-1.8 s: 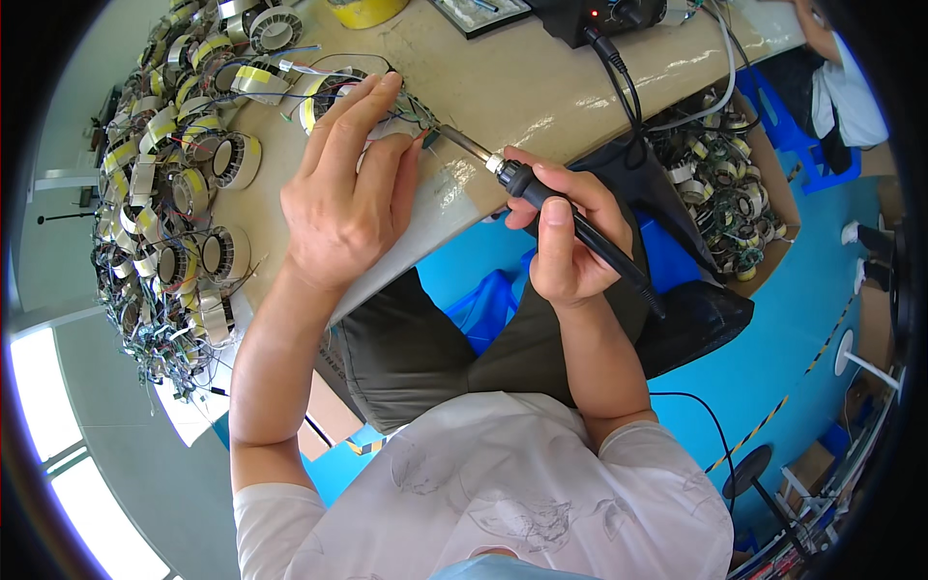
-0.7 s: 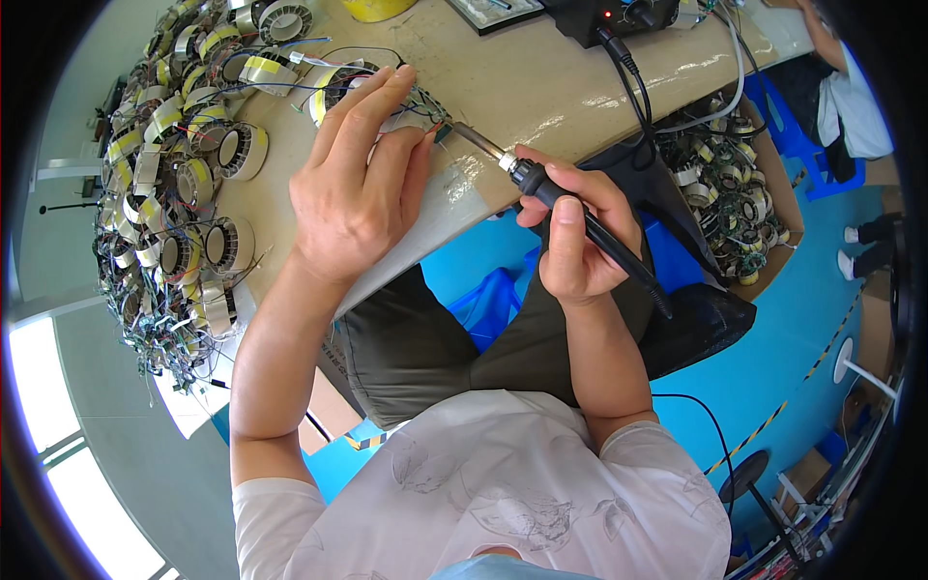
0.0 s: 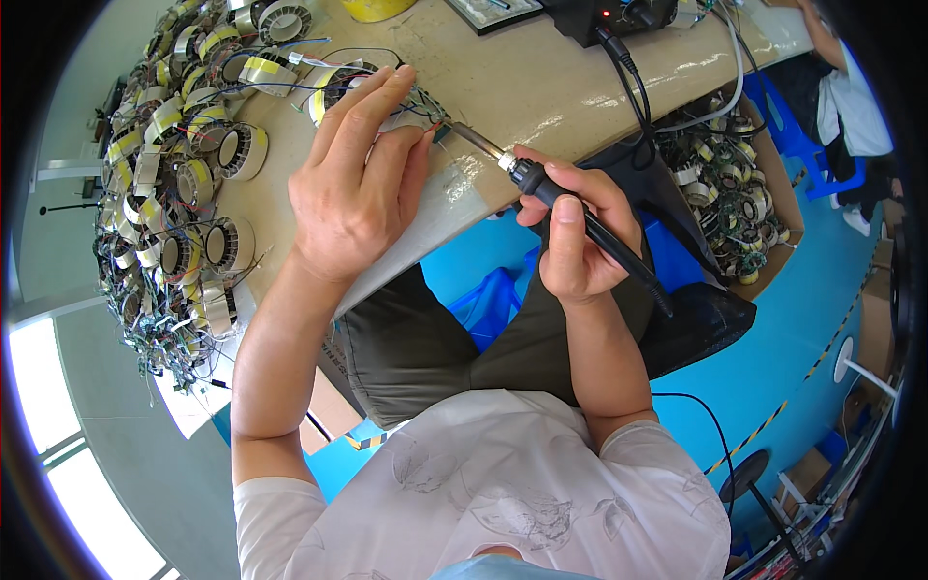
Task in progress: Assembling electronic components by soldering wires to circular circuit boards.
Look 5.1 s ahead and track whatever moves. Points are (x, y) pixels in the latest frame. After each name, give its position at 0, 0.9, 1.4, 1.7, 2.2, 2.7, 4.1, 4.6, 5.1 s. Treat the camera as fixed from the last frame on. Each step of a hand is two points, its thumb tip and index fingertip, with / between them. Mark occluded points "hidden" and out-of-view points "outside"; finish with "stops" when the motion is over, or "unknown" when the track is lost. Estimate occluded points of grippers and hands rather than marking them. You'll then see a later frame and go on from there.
black soldering iron: (558, 197) (572, 156) outside outside stops
stator with attached green ring circuit board: (374, 100) (370, 97) (373, 101) (376, 100) (349, 88) (351, 87) hidden hidden hidden
left hand: (415, 134)/(412, 132) (417, 136)/(411, 130) (431, 143)/(415, 137) (433, 144)/(422, 138) (372, 109)/(358, 107) (370, 117)/(357, 109) (342, 108)/(285, 79) (335, 71)/(347, 66) (305, 73)/(308, 45)
right hand: (552, 198)/(557, 167) (574, 156)/(575, 125) outside outside (480, 25)/(464, 33) (405, 90)/(409, 51) unknown

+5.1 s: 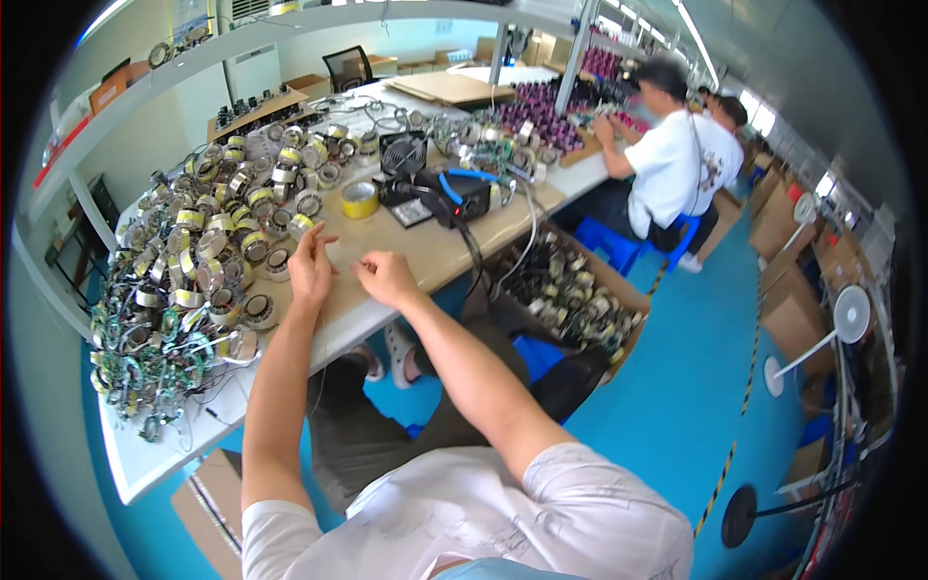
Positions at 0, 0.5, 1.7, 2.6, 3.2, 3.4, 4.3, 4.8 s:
yellow-taped stator coil: (302, 228) (302, 228) (302, 228) (364, 232) (355, 242) stops
green ring circuit board with wires: hidden hidden hidden hidden hidden hidden (114, 219) (305, 183)
thin silver solder wire: (322, 380) (322, 366) (352, 211) hidden hidden hidden hidden (298, 305)
left hand: (320, 239)/(322, 224) (335, 239)/(340, 247) (372, 259)/(384, 251) (380, 275)/(387, 272) (336, 223)/(341, 213) (260, 286)/(252, 267) (102, 233)/(92, 218) (288, 195)/(283, 184)
right hand: (353, 265)/(360, 265) (358, 266)/(364, 267) (341, 207)/(348, 206) (376, 246)/(385, 224) (358, 252)/(365, 233) stops

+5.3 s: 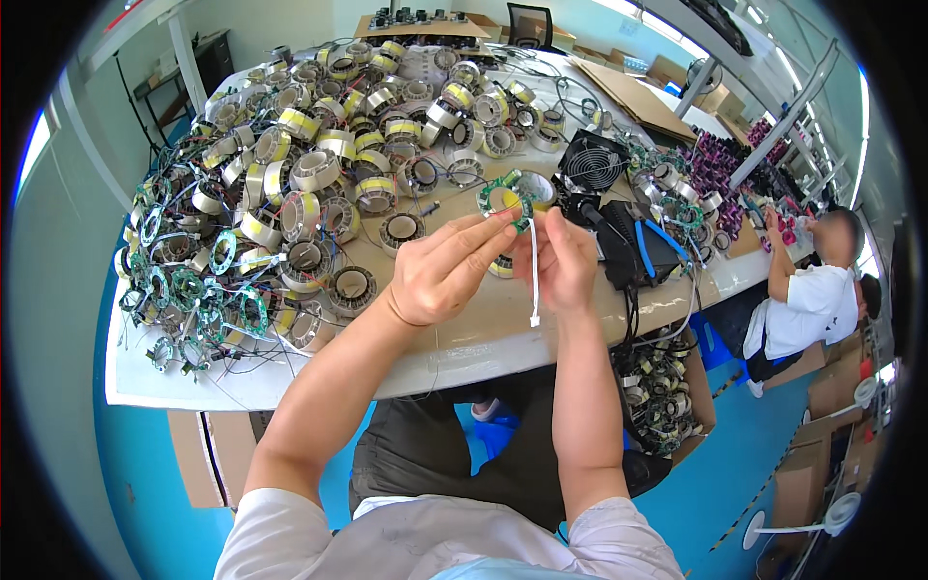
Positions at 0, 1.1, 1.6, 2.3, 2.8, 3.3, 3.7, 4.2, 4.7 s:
green ring circuit board with wires: (505, 203) (512, 161) (475, 182) (473, 168) (426, 168) (441, 182) (450, 178) (474, 204) (474, 211)
thin silver solder wire: (436, 355) hidden (401, 338) (405, 337) (404, 344) (409, 344) (407, 344) (408, 355) (409, 365)
left hand: (483, 244)/(503, 224) (380, 166)/(375, 149) (472, 220)/(472, 213) (427, 187)/(428, 183) (424, 186)/(417, 168) (438, 206)/(432, 187) (438, 198)/(436, 191) (458, 216)/(457, 194) (463, 218)/(466, 196)
right hand: (553, 213)/(515, 220) (515, 170)/(505, 152) (483, 183)/(472, 166) (478, 185)/(456, 186) (465, 186)/(461, 176) (459, 191)/(463, 179) (454, 199)/(456, 188) (532, 202)/(553, 207) (488, 228)/(485, 221)

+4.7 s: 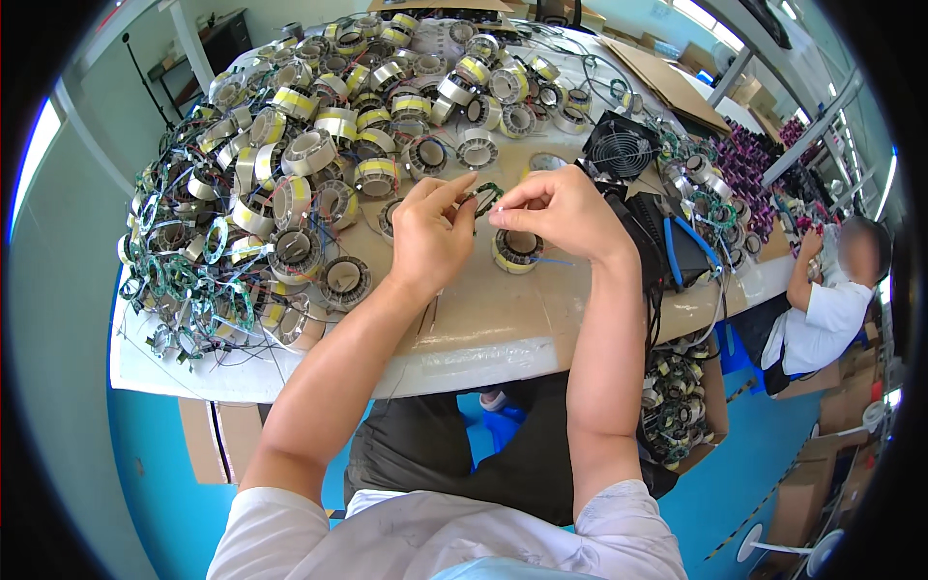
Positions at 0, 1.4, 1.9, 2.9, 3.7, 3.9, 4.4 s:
right hand: (498, 217)/(497, 209) (484, 202)/(485, 194) (481, 204)/(478, 198) (480, 208)/(484, 201) (476, 211)/(479, 207) (475, 213)/(478, 209) (489, 208)/(491, 204)

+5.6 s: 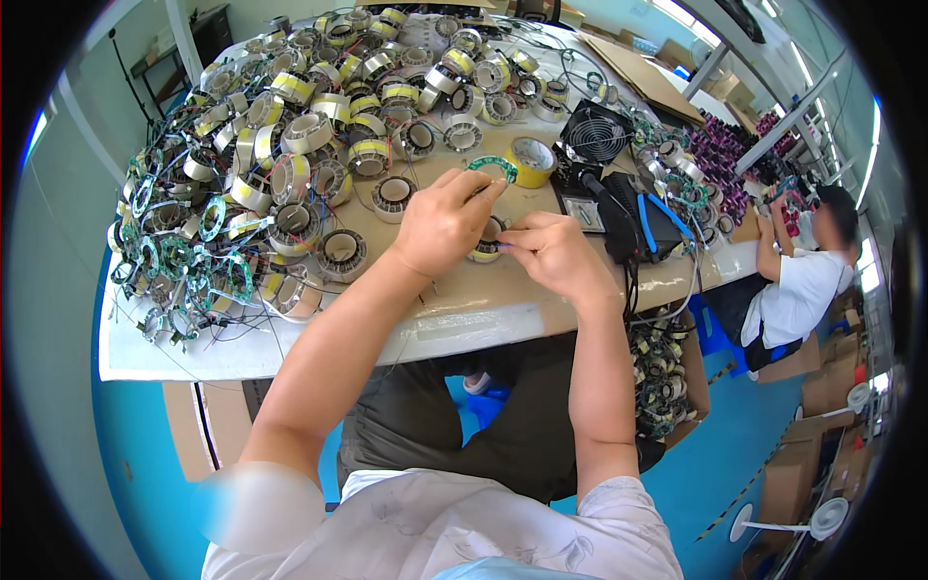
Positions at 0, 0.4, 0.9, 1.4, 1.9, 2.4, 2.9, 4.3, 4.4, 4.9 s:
yellow-taped stator coil: (486, 241) (486, 243) (485, 242) (478, 207) (475, 221) (478, 224) (479, 224) (468, 226) (467, 225) (468, 218)
green ring circuit board with wires: (492, 170) (494, 189) (494, 188) (479, 156) (485, 163) (485, 164) (488, 165) (468, 171) (468, 170) (471, 157)
left hand: (483, 205)/(504, 183) (486, 222)/(497, 199) (485, 209)/(499, 188) (459, 167)/(462, 154) (463, 170)/(465, 158) (465, 172)/(469, 157) (467, 175)/(470, 160) (438, 170)/(442, 162) (437, 171)/(442, 162) (446, 166)/(445, 157)
right hand: (509, 248)/(502, 239) (509, 246)/(499, 236) (497, 237)/(499, 228) (478, 175)/(476, 166) (476, 182)/(479, 180) (477, 185)/(480, 183) (478, 186)/(482, 183) (476, 179)/(480, 161) (478, 178)/(481, 161) (470, 168)/(475, 152)

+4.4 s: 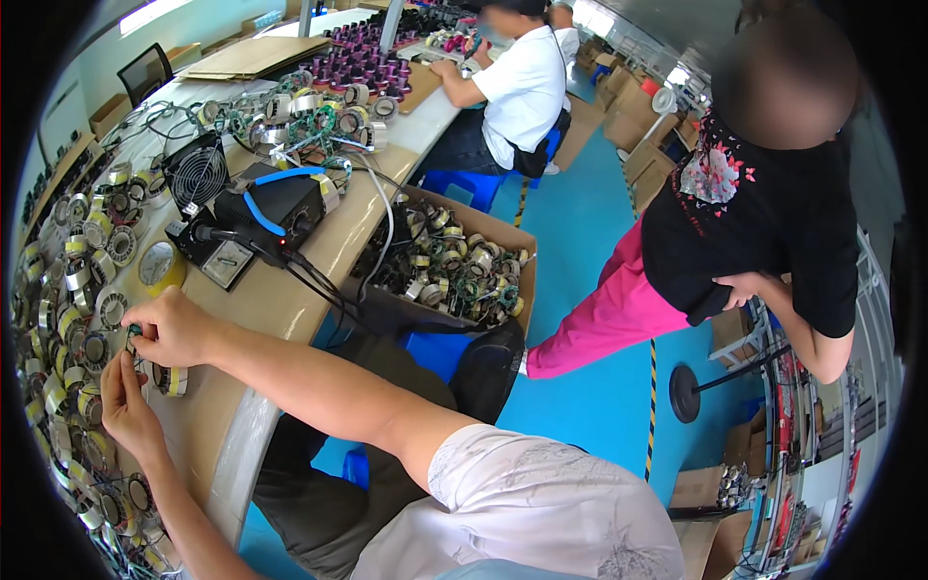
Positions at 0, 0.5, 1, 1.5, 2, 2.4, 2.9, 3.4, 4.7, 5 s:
right hand: (138, 340)/(129, 324) (132, 336)/(124, 318) (133, 337)/(124, 322) (141, 342)/(134, 327) (134, 336)/(126, 317) (130, 353)/(122, 331) (134, 351)/(125, 323) (143, 358)/(134, 330) stops

